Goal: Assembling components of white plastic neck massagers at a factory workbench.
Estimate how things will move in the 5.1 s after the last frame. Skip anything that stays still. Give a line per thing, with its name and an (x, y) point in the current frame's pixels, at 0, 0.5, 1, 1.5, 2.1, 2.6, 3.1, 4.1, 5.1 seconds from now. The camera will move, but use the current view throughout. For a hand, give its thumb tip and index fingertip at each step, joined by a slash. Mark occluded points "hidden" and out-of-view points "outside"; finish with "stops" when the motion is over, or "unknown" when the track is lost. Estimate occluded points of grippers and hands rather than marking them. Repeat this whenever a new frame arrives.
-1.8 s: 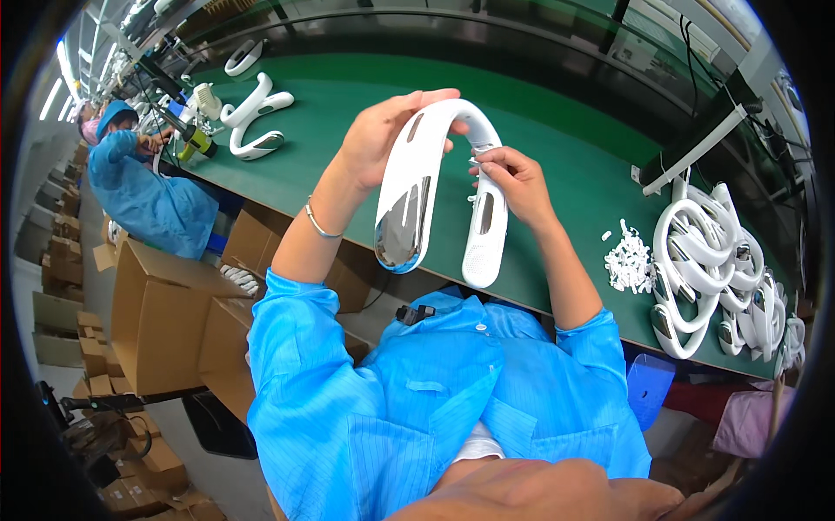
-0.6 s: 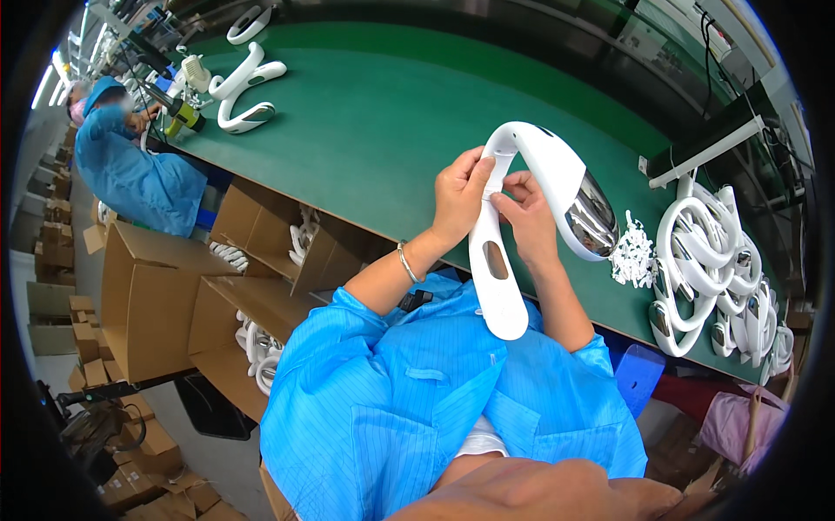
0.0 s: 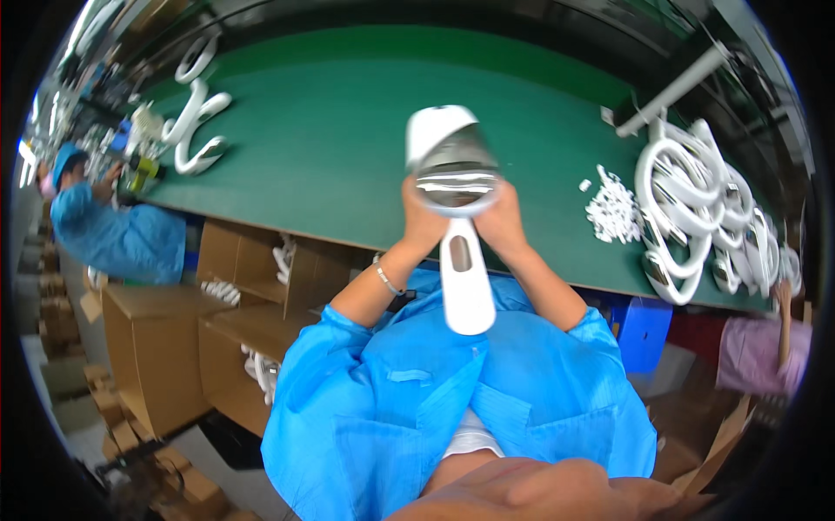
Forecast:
white neck massager: (450, 169) (479, 168) (542, 235) (558, 264) (550, 231) (562, 220) (559, 219) (519, 195) (536, 220)
small white plastic cap: hidden hidden (583, 183) hidden hidden hidden hidden (551, 210) (520, 223)
left hand: (452, 179)/(450, 160) (492, 203)/(497, 190) (540, 276)/(543, 239) (544, 282)/(554, 241) (527, 262)/(535, 222) (519, 261)/(536, 223) (522, 255)/(538, 219) (518, 222)/(517, 199) (515, 222)/(524, 201)
right hand: (457, 189)/(462, 161) (574, 195)/(577, 179) (583, 192)/(583, 184) (583, 244)/(578, 233) (531, 271)/(526, 237) (526, 273)/(516, 238) (524, 262)/(516, 235) (556, 219)/(552, 214) (533, 229)/(536, 215)

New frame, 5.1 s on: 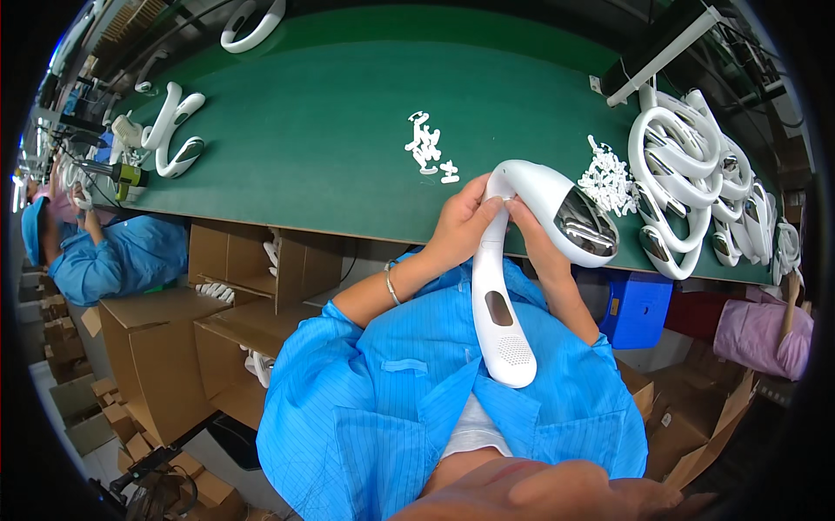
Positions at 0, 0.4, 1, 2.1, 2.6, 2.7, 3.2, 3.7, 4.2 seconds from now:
white neck massager: (522, 195) (519, 205) (496, 193) (756, 193) hidden hidden hidden hidden hidden
white neck massager: (254, 31) (254, 31) (254, 31) (254, 31) (329, 9) (315, 17) outside (518, 78) (559, 138)
small white plastic cap: hidden hidden hidden hidden hidden hidden hidden (547, 115) (515, 133)
left hand: (498, 200)/(507, 176) (501, 205)/(505, 178) (514, 175)/(517, 163) (330, 122)/(330, 113) (300, 29)/(282, 29) (293, 20)/(272, 36) (360, 17)/(362, 24) (487, 105)/(484, 76) (515, 142)/(509, 104)
right hand: (519, 206)/(521, 190) (515, 222)/(521, 184) (523, 194)/(528, 167) (766, 213)/(763, 233) (748, 225)/(753, 215) (699, 205)/(701, 191) (595, 149)/(600, 150) (561, 115)/(560, 99) (528, 144)/(537, 125)

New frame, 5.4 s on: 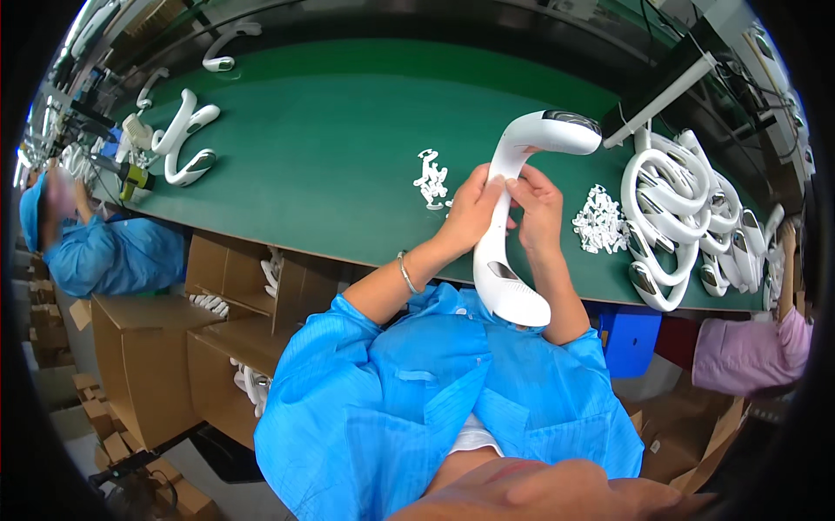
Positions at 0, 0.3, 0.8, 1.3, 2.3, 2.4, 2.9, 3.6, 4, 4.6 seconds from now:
white neck massager: (511, 163) (455, 184) (403, 171) (457, 168) (492, 152) (503, 156) (503, 163) (521, 195) (513, 177) (629, 159)
small white plastic cap: hidden hidden (461, 170) (465, 178) (476, 194) (473, 197) hidden hidden hidden hidden
left hand: (501, 180)/(509, 175) (449, 205)/(454, 203) (424, 198)/(425, 182) (454, 189)/(455, 177) (473, 204)/(472, 182) (477, 206)/(476, 182) (471, 200)/(478, 187) (489, 215)/(491, 194) (487, 204)/(489, 190) (560, 148)/(561, 144)
right hand: (510, 182)/(508, 164) (478, 164)/(470, 151) (470, 172)/(468, 170) (476, 194)/(474, 182) (485, 193)/(482, 188) (483, 196)/(482, 191) (488, 202)/(485, 187) (500, 209)/(494, 188) (502, 209)/(499, 194) (614, 223)/(588, 212)

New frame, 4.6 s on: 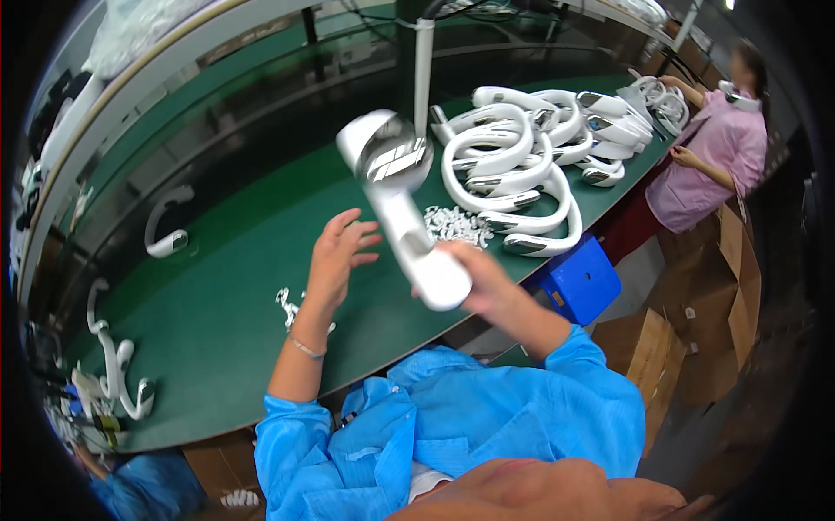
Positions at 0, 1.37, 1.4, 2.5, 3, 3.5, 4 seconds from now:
white neck massager: (159, 224) (171, 225) (177, 221) (310, 250) (328, 260) (335, 272) (323, 300)
small white plastic cap: hidden hidden hidden (311, 263) (325, 286) hidden hidden
left hand: (356, 223)/(362, 214) (164, 221)/(150, 215) (167, 214)/(153, 205) (317, 266)/(311, 250) (329, 286)/(324, 266) (324, 293)/(329, 273) (320, 309)/(328, 298)
right hand: (443, 242)/(417, 252) (502, 172)/(497, 159) (474, 192)/(467, 179) (324, 260)/(316, 257) (336, 287)/(335, 280) (342, 292)/(330, 279) (316, 293)/(305, 275)

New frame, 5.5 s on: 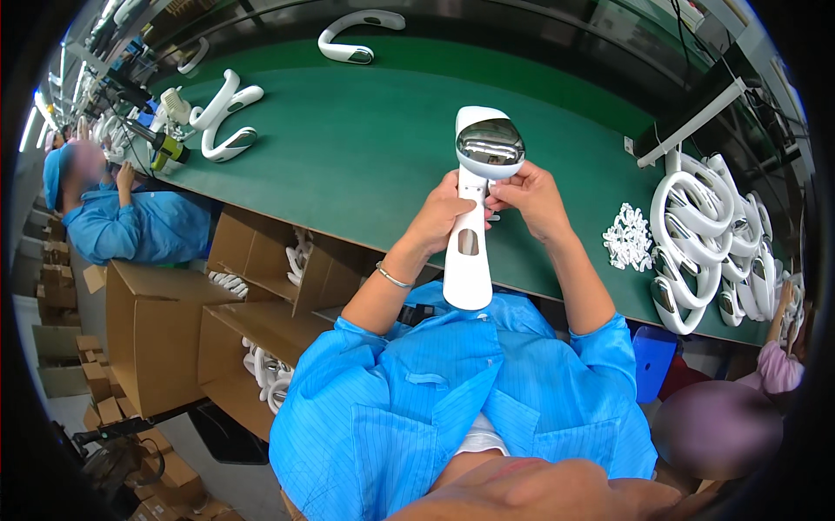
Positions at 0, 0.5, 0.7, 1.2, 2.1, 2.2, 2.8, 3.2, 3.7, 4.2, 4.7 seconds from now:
white neck massager: (479, 176) (509, 167) (522, 158) (508, 182) (537, 160) (547, 172) (547, 188) (528, 168) (510, 173) (501, 190) (531, 149)
small white plastic cap: (489, 186) (493, 193) (496, 196) (499, 197) (504, 199) (508, 200) hidden hidden hidden hidden hidden
left hand: (475, 200)/(482, 180) (495, 204)/(497, 174) (497, 202)/(499, 171) (502, 201)/(505, 178) (503, 198)/(510, 178) (508, 204)/(511, 180) (515, 212)/(517, 186) (514, 196)/(519, 191) (513, 187)/(523, 186) (512, 198)/(523, 201) (545, 165)/(548, 164)
right hand: (495, 185)/(492, 182) (505, 203)/(503, 190) (510, 195)/(506, 192) (515, 207)/(511, 195) (513, 200)/(518, 192) (517, 202)/(518, 184) (526, 204)/(517, 186) (527, 195)/(520, 183) (521, 192)/(519, 176) (519, 204)/(523, 184) (541, 239)/(529, 206)

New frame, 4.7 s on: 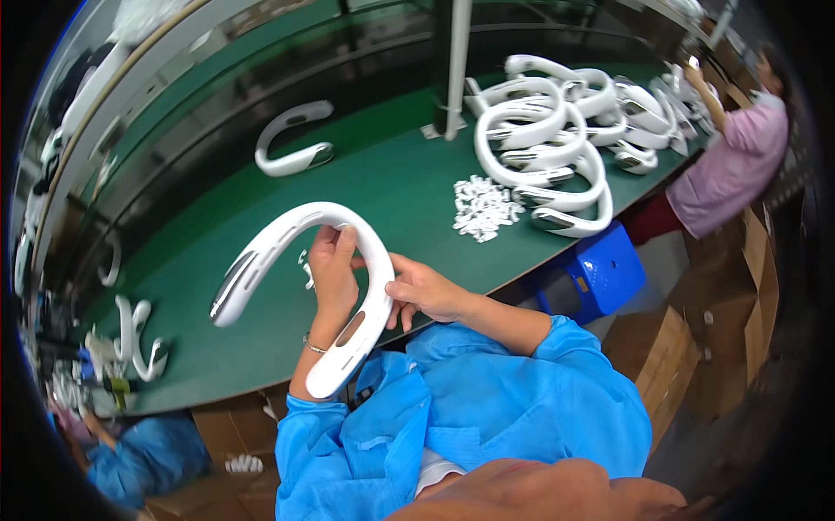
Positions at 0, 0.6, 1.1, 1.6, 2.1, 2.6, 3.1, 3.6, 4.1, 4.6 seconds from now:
white neck massager: (333, 221) (665, 86) (662, 121) (653, 120) stops
white neck massager: (277, 141) (277, 141) (277, 141) (313, 134) (290, 197) (352, 238) (403, 227) (414, 216) (425, 225) (417, 283)
small white plastic cap: hidden hidden hidden hidden hidden hidden (483, 185) (396, 239) (402, 240) hidden
left hand: (347, 227)/(355, 220) (282, 191)/(276, 183) (288, 134)/(274, 138) (306, 138)/(302, 144) (311, 203)/(309, 199) (365, 251)/(366, 243) (404, 245)/(401, 234) (399, 241)/(403, 232) (394, 244)/(400, 232) (384, 266)/(391, 243)
right hand: (386, 287)/(367, 264) (668, 104)/(673, 110) (684, 126)/(682, 135) (672, 128)/(676, 139) (503, 194)/(483, 176) (474, 191)/(475, 184) (478, 189)/(477, 184) (408, 238)/(402, 236) (410, 242)/(409, 231) (403, 249)/(382, 224)

